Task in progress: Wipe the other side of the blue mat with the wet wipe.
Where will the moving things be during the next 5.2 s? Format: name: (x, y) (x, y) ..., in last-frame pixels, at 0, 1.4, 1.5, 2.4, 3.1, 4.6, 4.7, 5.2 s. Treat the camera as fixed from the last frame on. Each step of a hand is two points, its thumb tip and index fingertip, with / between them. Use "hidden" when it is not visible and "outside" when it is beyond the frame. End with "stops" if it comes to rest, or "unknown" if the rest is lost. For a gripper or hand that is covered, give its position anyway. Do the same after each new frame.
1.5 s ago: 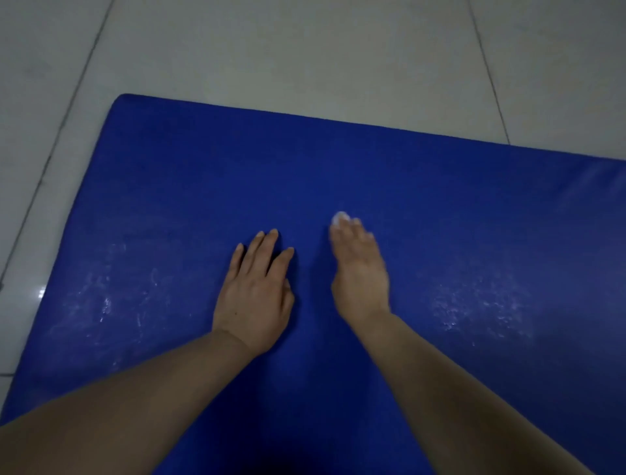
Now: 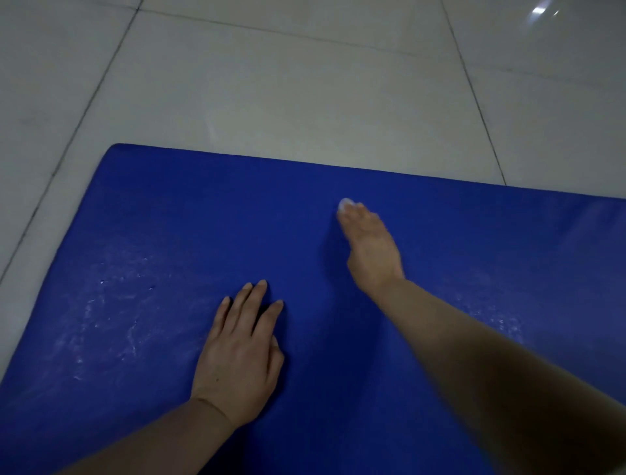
white wet wipe: (346, 205) (329, 167) (328, 164) (447, 206) (445, 198) (476, 266) (410, 278) (386, 313)
left hand: (269, 337)/(272, 307) (316, 228)/(310, 214) (317, 228)/(311, 213) (317, 227)/(309, 213) (317, 226)/(309, 212) (318, 326)/(315, 292) stops
right hand: (365, 239)/(349, 196) (363, 179)/(349, 144) (349, 180)/(328, 145) (418, 196)/(412, 159) (466, 235)/(452, 190) (481, 305)/(477, 257) (422, 318)/(423, 266) (409, 371)/(389, 313)

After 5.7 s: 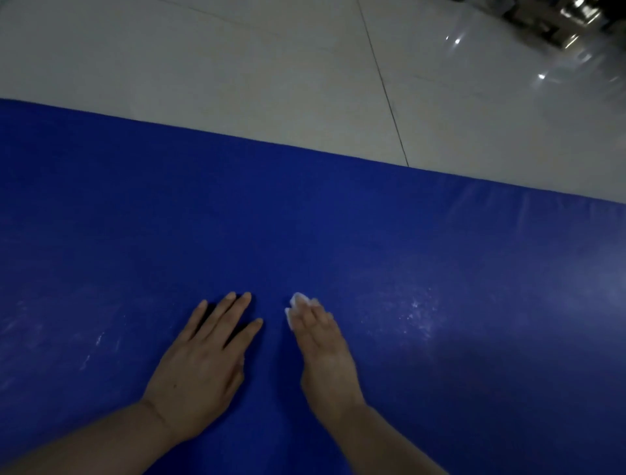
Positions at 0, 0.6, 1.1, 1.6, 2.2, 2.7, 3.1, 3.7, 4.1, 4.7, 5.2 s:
white wet wipe: (298, 305) (363, 316) (365, 344) (376, 342) (372, 338) (375, 338) (240, 398) (351, 399) (280, 453) outside (407, 470)
left hand: (236, 355)/(252, 323) (237, 352)/(248, 321) (249, 389)/(264, 352) (254, 403)/(269, 353) (252, 405)/(268, 357) (257, 403)/(264, 350) (183, 390)/(160, 338) (167, 396)/(166, 353) (204, 443)/(214, 394) (208, 443)/(216, 391) (233, 458)/(244, 405)
right hand: (316, 351)/(298, 300) (384, 382)/(368, 318) (381, 408)/(368, 340) (388, 386)/(378, 333) (381, 381)/(369, 332) (385, 390)/(372, 330) (257, 455)/(237, 398) (366, 469)/(364, 400) outside/(271, 458) outside outside/(411, 465)

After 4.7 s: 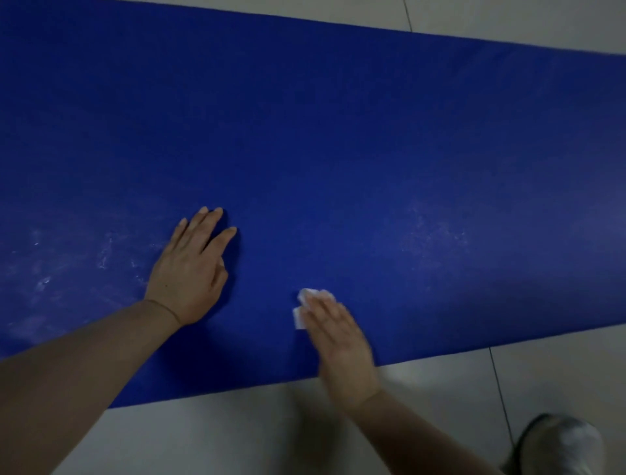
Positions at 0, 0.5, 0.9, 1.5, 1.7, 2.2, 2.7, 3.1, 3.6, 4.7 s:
white wet wipe: (309, 305) (387, 294) (360, 292) (467, 265) (410, 227) (363, 224) (360, 209) (407, 176) (377, 160) (351, 131)
left hand: (216, 257)/(223, 230) (236, 267)/(245, 239) (277, 271)/(288, 243) (279, 279)/(288, 254) (278, 279)/(288, 254) (278, 282)/(288, 254) (278, 280)/(289, 252) (300, 252)/(313, 217) (337, 218)/(328, 197) (339, 218)/(331, 198)
right hand: (325, 342)/(303, 300) (401, 347)/(389, 286) (374, 341)/(361, 286) (470, 306)/(470, 259) (407, 263)/(409, 223) (371, 268)/(362, 227) (367, 245)/(355, 213) (400, 205)/(401, 166) (376, 194)/(374, 157) (365, 160)/(354, 118)

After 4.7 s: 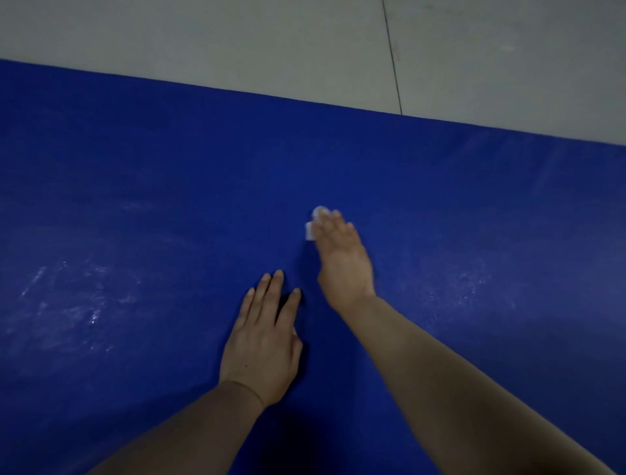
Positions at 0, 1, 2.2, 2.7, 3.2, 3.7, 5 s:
white wet wipe: (317, 221) (324, 191) (355, 141) (360, 129) (297, 112) (314, 113) (419, 124)
left hand: (288, 327)/(288, 293) (283, 311)/(295, 281) (266, 237)/(264, 203) (266, 237)/(266, 201) (264, 239)/(267, 200) (255, 197)/(251, 168) (256, 192)/(250, 174)
right hand: (331, 253)/(320, 208) (323, 227)/(316, 186) (365, 168)/(361, 131) (370, 171)/(360, 135) (321, 137)/(299, 89) (329, 137)/(318, 93) (429, 149)/(421, 118)

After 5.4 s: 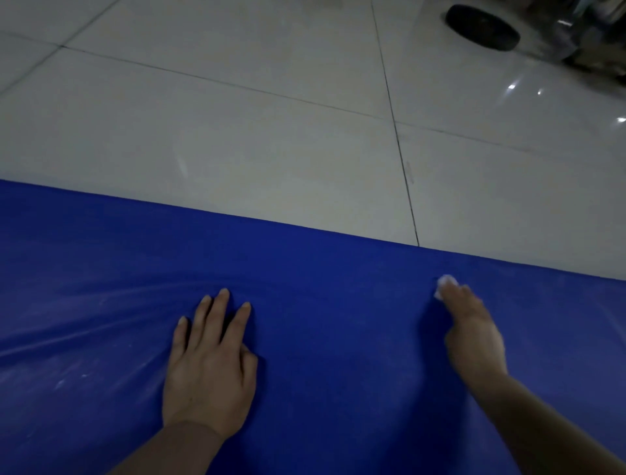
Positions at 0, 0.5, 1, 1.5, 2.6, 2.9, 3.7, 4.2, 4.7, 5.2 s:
white wet wipe: (445, 286) (462, 324) (390, 345) (366, 355) (351, 460) outside outside outside outside outside
left hand: (242, 347)/(238, 314) (240, 344)/(236, 310) (241, 343)/(237, 308) (234, 361)/(240, 325) (242, 469)/(258, 419) (241, 473)/(263, 428) outside outside outside outside
right hand: (461, 332)/(442, 284) (442, 334)/(445, 293) (362, 357)/(361, 314) (347, 382)/(340, 335) outside/(322, 426) outside/(475, 454) outside outside outside outside

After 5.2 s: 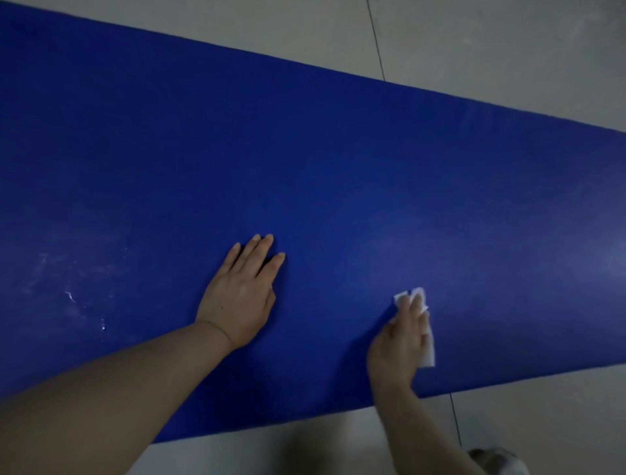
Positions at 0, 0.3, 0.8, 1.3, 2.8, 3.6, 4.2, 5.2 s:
white wet wipe: (418, 321) (378, 329) (373, 361) (423, 343) (446, 294) (457, 294) (463, 314) (418, 279)
left hand: (261, 285)/(272, 255) (254, 293)/(268, 259) (259, 303)/(273, 269) (326, 322)/(327, 297) (321, 299)/(331, 276) (346, 279)/(347, 246) (363, 311)/(359, 284) (360, 316)/(360, 285)
right hand: (402, 321)/(411, 292) (364, 339)/(364, 306) (354, 377)/(355, 337) (409, 349)/(407, 322) (423, 313)/(430, 288) (454, 310)/(445, 288) (442, 322)/(448, 298) (401, 291)/(398, 266)

